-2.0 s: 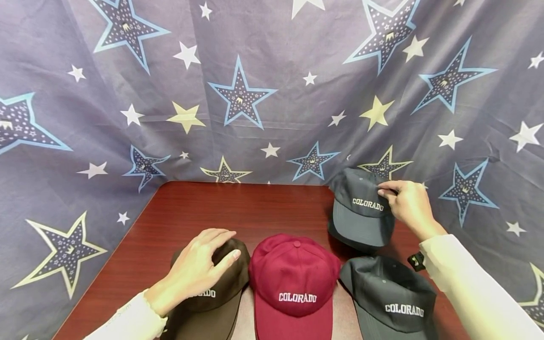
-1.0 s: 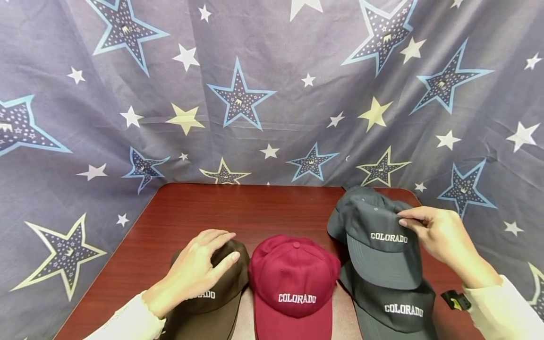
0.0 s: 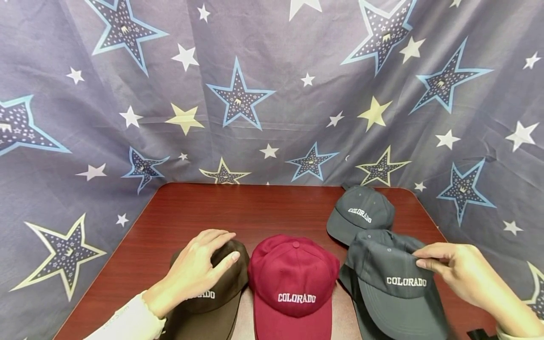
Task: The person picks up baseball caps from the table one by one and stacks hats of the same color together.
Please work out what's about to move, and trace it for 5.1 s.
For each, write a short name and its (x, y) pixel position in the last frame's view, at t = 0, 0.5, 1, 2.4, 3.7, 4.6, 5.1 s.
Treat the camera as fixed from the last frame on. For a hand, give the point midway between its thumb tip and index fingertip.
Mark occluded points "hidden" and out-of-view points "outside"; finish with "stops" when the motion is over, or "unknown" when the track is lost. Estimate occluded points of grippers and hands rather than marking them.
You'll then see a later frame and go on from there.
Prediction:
dark gray Colorado baseball cap: (396, 281) (392, 292) (389, 294) stops
right hand: (407, 260) (399, 283) (394, 288) (381, 232) (362, 193) (355, 197) (354, 199)

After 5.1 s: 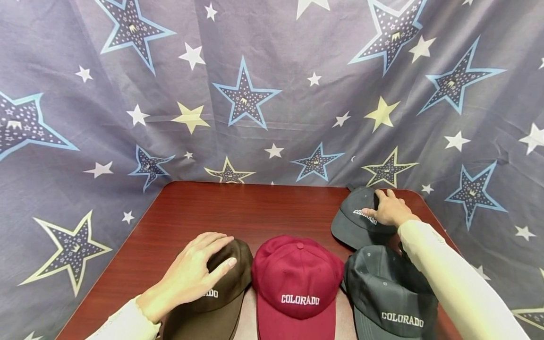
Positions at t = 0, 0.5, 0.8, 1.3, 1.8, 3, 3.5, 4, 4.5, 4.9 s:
dark gray Colorado baseball cap: (363, 219) (360, 221) (358, 225) (357, 224) (359, 211) (381, 217) (390, 240) (397, 261) (399, 275) (399, 283)
right hand: (360, 200) (361, 201) (362, 208) (363, 201) (365, 184) (381, 181) (380, 200) (384, 219) (390, 235) (388, 247)

